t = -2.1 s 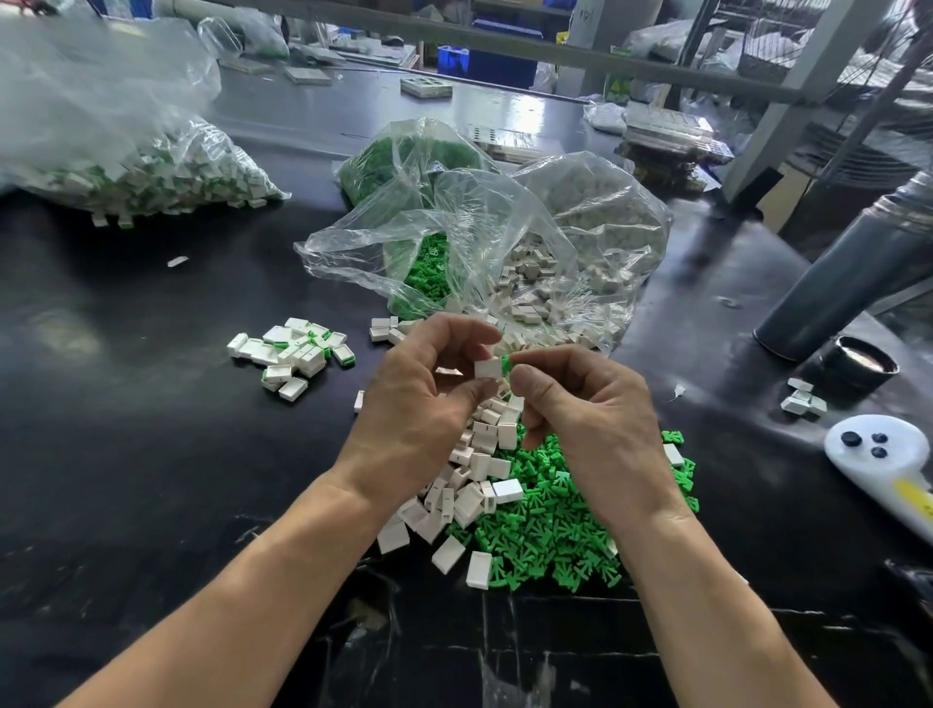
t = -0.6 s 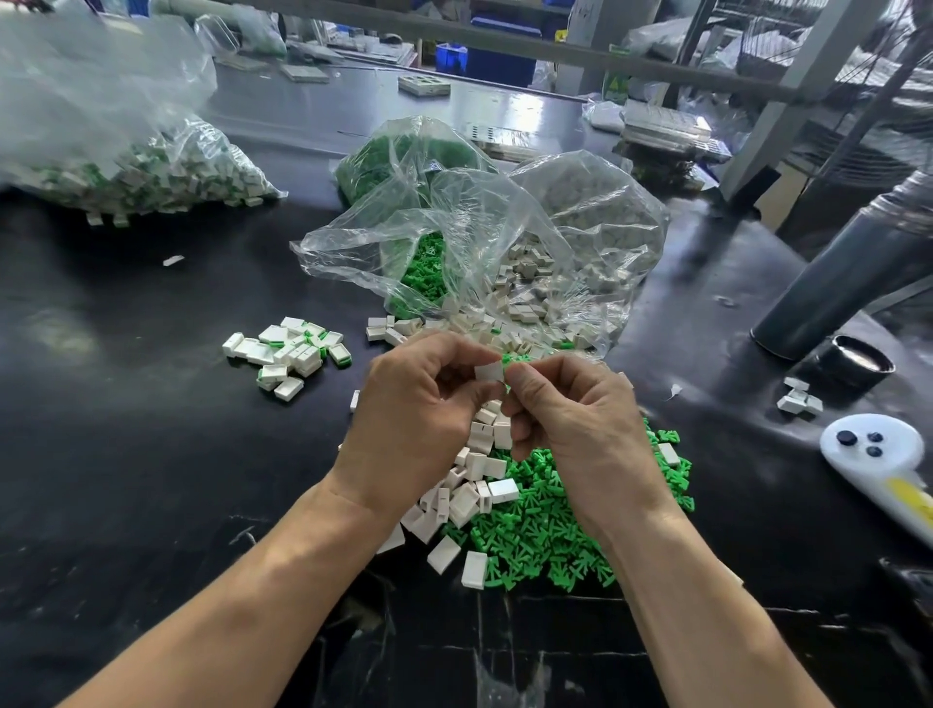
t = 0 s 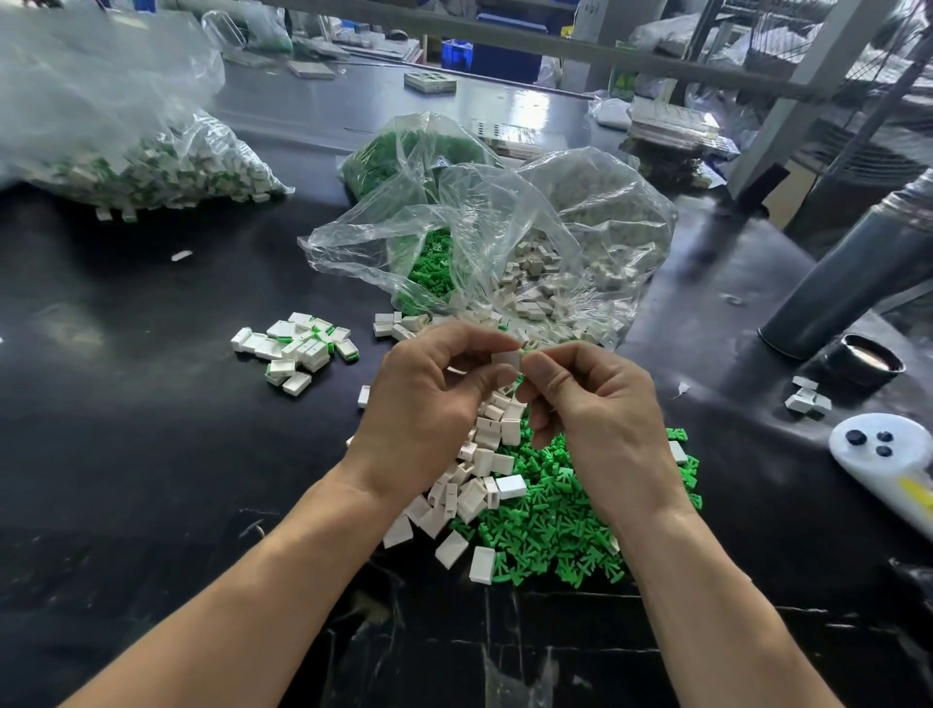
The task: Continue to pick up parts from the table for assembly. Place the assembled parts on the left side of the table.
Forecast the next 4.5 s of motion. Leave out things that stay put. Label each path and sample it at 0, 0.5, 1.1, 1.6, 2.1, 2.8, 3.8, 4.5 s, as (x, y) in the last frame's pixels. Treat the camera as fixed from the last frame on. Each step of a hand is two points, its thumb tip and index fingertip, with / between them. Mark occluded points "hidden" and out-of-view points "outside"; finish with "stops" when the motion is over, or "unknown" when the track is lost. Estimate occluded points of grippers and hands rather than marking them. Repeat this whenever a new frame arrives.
white plastic housing: (504, 361) (524, 365) (528, 365) (521, 357) hidden hidden hidden hidden
left hand: (507, 373)/(513, 345) (534, 380)/(530, 362) (541, 375)/(541, 369) (532, 369)/(523, 359) (456, 346)/(447, 326) (340, 347)/(354, 327) (424, 358)/(422, 367) (448, 346)/(442, 327)
right hand: (528, 358)/(519, 377) (558, 319)/(501, 395) (546, 327)/(493, 376) (568, 310)/(508, 388) (567, 336)/(538, 378) (583, 340)/(562, 386) (552, 394)/(557, 402) (556, 359)/(556, 348)

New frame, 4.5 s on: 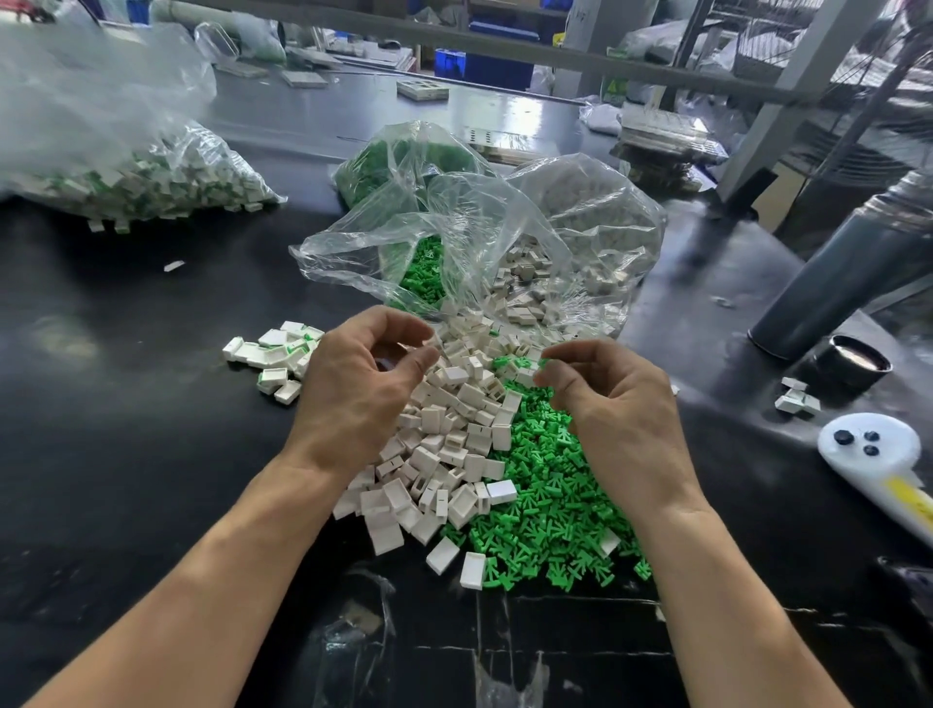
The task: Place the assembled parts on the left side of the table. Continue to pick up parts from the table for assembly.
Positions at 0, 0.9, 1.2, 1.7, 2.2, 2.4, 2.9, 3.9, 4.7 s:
white plastic housing: (429, 345) (481, 366) (492, 358) (495, 366) (489, 376) (487, 379) (487, 388) (523, 382) (522, 376)
small green plastic clip: (536, 366) (507, 362) (510, 355) (508, 362) (499, 375) (495, 379) (507, 380) (533, 382) (532, 376)
left hand: (439, 353)/(433, 334) (495, 377)/(481, 353) (487, 360)/(483, 340) (496, 371)/(490, 355) (480, 384)/(491, 373) (477, 389)/(492, 373) (476, 393)/(496, 379) (527, 393)/(529, 383) (524, 387)/(523, 378)
right hand: (546, 364)/(545, 353) (515, 368)/(518, 356) (523, 362)/(516, 355) (518, 363)/(519, 361) (503, 385)/(504, 378) (499, 389)/(499, 383) (497, 398)/(495, 392) (539, 340)/(480, 390) (549, 331)/(496, 410)

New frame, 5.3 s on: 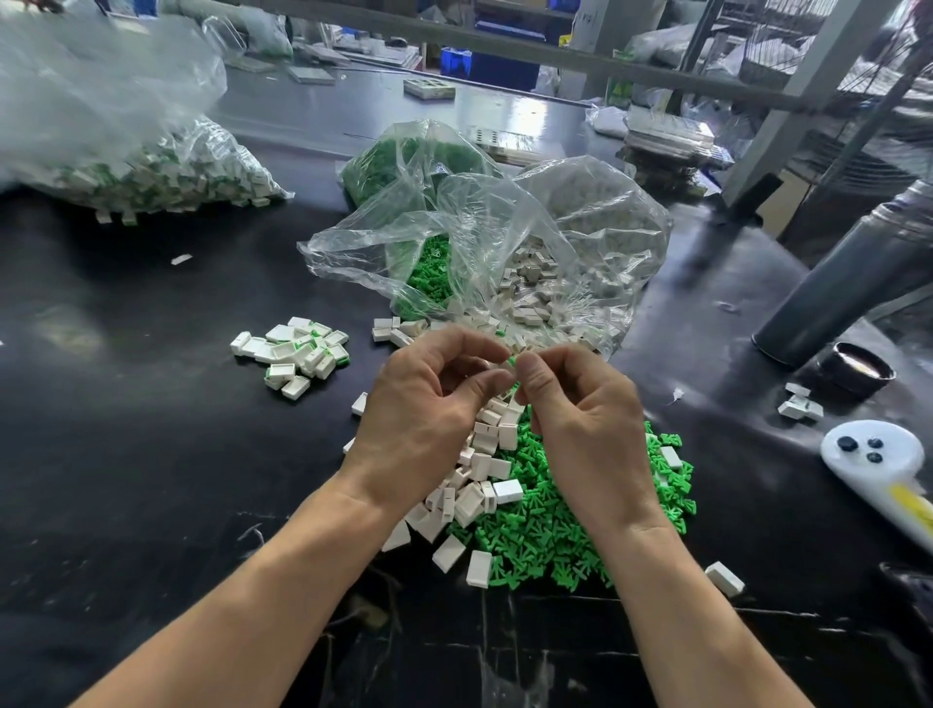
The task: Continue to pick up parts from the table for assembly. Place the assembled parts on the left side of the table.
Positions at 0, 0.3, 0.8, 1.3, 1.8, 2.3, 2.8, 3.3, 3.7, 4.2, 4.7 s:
white plastic housing: hidden hidden hidden hidden hidden (404, 380) (456, 346) (497, 374) (498, 379) (500, 370) (494, 370)
small green plastic clip: hidden hidden hidden hidden hidden hidden (550, 359) (514, 362) (510, 370) (514, 364) (513, 362)
left hand: (507, 376)/(508, 357) (433, 363)/(437, 348) (328, 359)/(350, 346) (377, 354)/(385, 350) (396, 379)/(402, 367) (410, 380)/(400, 375) (460, 359)/(451, 338) (504, 387)/(502, 366) (500, 390)/(502, 370) (489, 381)/(500, 368) (502, 387)/(499, 359)
right hand: (521, 356)/(517, 383) (561, 357)/(548, 352) (562, 362)/(554, 370) (525, 401)/(534, 395) (525, 399)/(533, 397) (548, 369)/(546, 374) (556, 358)/(557, 352) (527, 366)/(524, 359) (517, 374)/(515, 365) (522, 373)/(519, 360) (525, 368)/(518, 342)

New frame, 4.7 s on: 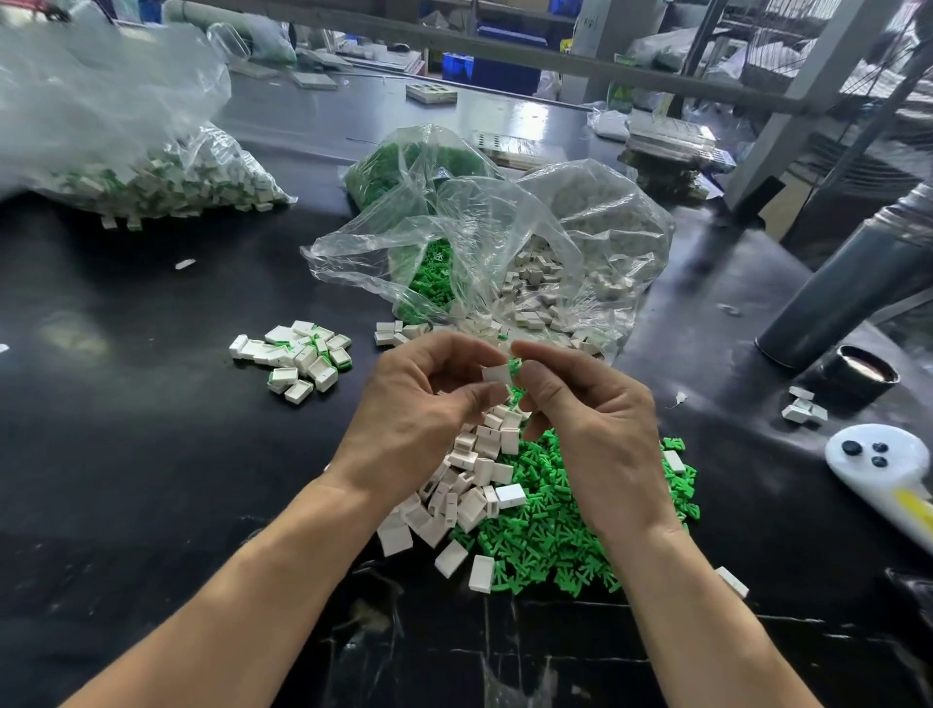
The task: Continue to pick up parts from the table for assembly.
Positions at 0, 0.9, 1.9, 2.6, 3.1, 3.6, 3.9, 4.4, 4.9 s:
white plastic housing: (496, 374) (498, 376) (493, 361) (541, 388) (538, 386) (537, 385) (536, 388) (533, 386) (499, 370)
small green plastic clip: (515, 366) (509, 372) (507, 359) hidden hidden hidden hidden (542, 385) (509, 366)
left hand: (504, 391)/(501, 363) (501, 389)/(501, 376) (499, 373)/(500, 355) (546, 402)/(546, 388) (544, 395)/(542, 385) (544, 397)/(542, 385) (544, 399)/(543, 388) (539, 398)/(534, 387) (512, 388)/(505, 367)
right hand: (527, 373)/(520, 346) (515, 378)/(515, 374) (549, 354)/(516, 359) (557, 347)/(498, 390) (556, 347)/(494, 392) (559, 354)/(491, 378) (560, 351)/(490, 375) (557, 341)/(490, 409) (515, 372)/(513, 368)

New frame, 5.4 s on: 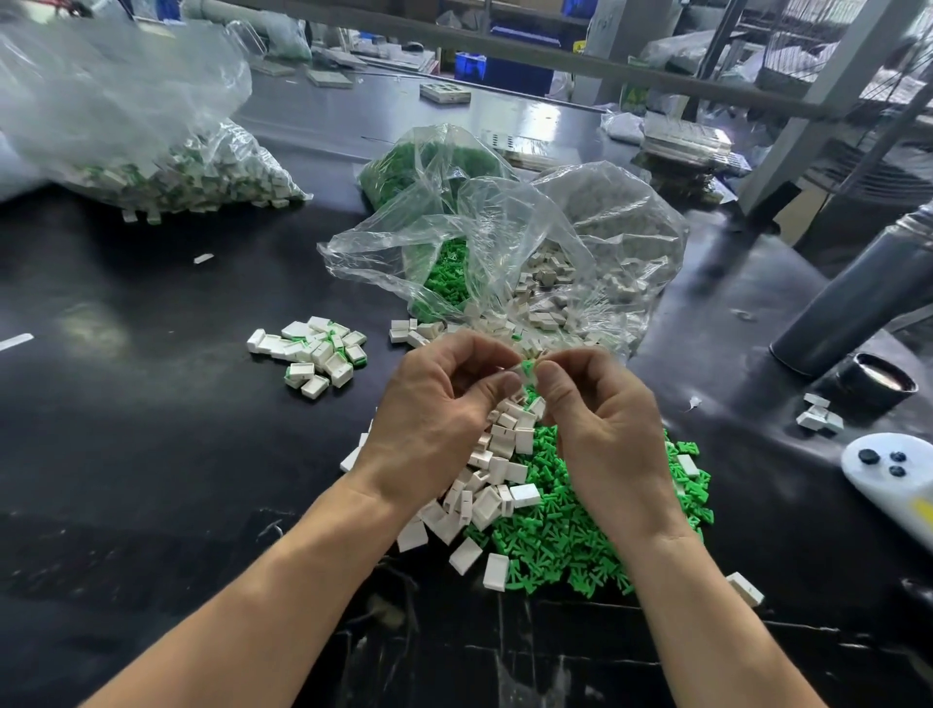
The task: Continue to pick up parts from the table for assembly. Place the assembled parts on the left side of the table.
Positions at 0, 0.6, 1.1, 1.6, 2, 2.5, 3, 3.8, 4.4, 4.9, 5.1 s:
white plastic housing: hidden hidden hidden hidden (454, 340) (484, 355) (508, 367) (518, 372) (518, 375) stops
left hand: (516, 380)/(516, 365) (348, 340)/(352, 330) (411, 344)/(406, 348) (447, 355)/(434, 373) (463, 340)/(454, 337) (493, 371)/(491, 328) (526, 378)/(507, 360) (522, 381)/(515, 361) (510, 383)/(516, 365) (500, 385)/(515, 373) (499, 387)/(515, 375)
right hand: (540, 363)/(539, 370) (564, 361)/(562, 382) (572, 364)/(571, 390) (573, 392)/(568, 391) (556, 396)/(544, 376) (542, 393)/(543, 383) (546, 369)/(544, 354) (534, 374)/(537, 357) (536, 375)/(537, 368) (527, 387)/(525, 382) (526, 385)/(525, 384)

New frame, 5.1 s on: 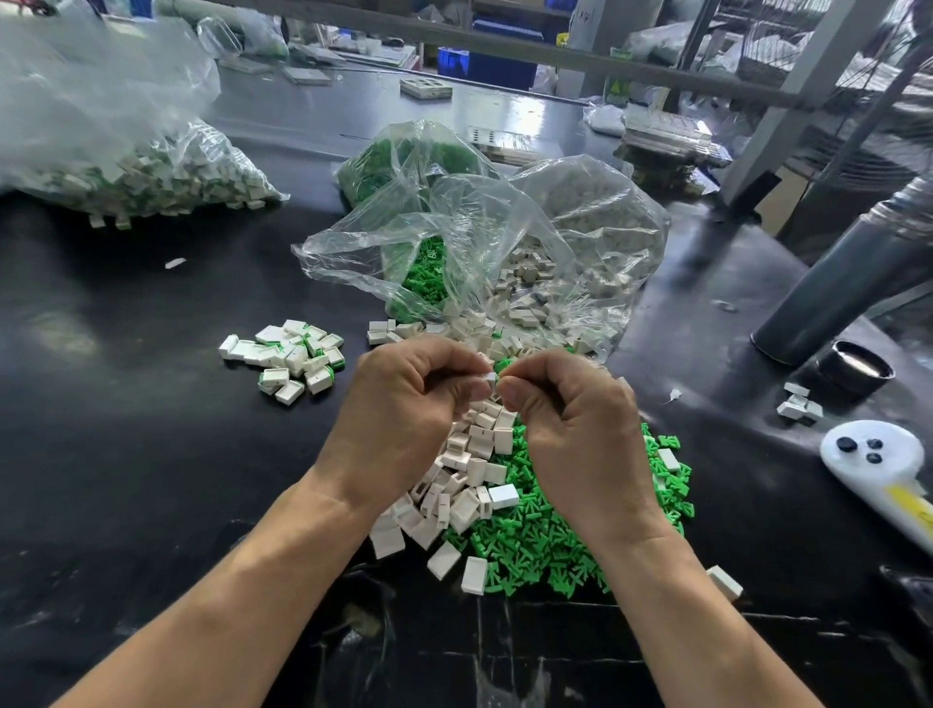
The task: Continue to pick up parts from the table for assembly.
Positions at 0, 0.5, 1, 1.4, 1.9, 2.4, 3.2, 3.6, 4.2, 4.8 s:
white plastic housing: (488, 380) (487, 372) (524, 381) (531, 383) (519, 373) (530, 378) (528, 374) (497, 355) (467, 348) hidden
small green plastic clip: (500, 369) (520, 375) (542, 381) (540, 381) (529, 370) (538, 375) (516, 361) (506, 354) hidden hidden
left hand: (476, 388)/(490, 376) (475, 380)/(489, 370) (532, 386)/(529, 384) (537, 391)/(536, 382) (523, 381)/(517, 374) (539, 386)/(537, 381) (533, 385)/(534, 379) (506, 366)/(501, 358) (471, 359)/(471, 342) (332, 349)/(321, 336)
right hand: (503, 386)/(502, 385) (502, 378)/(498, 379) (552, 337)/(495, 407) (560, 342)/(495, 374) (549, 332)/(494, 411) (552, 344)/(479, 361) (556, 331)/(486, 388) (513, 356)/(509, 355) (524, 361)/(527, 357) (554, 347)/(543, 391)

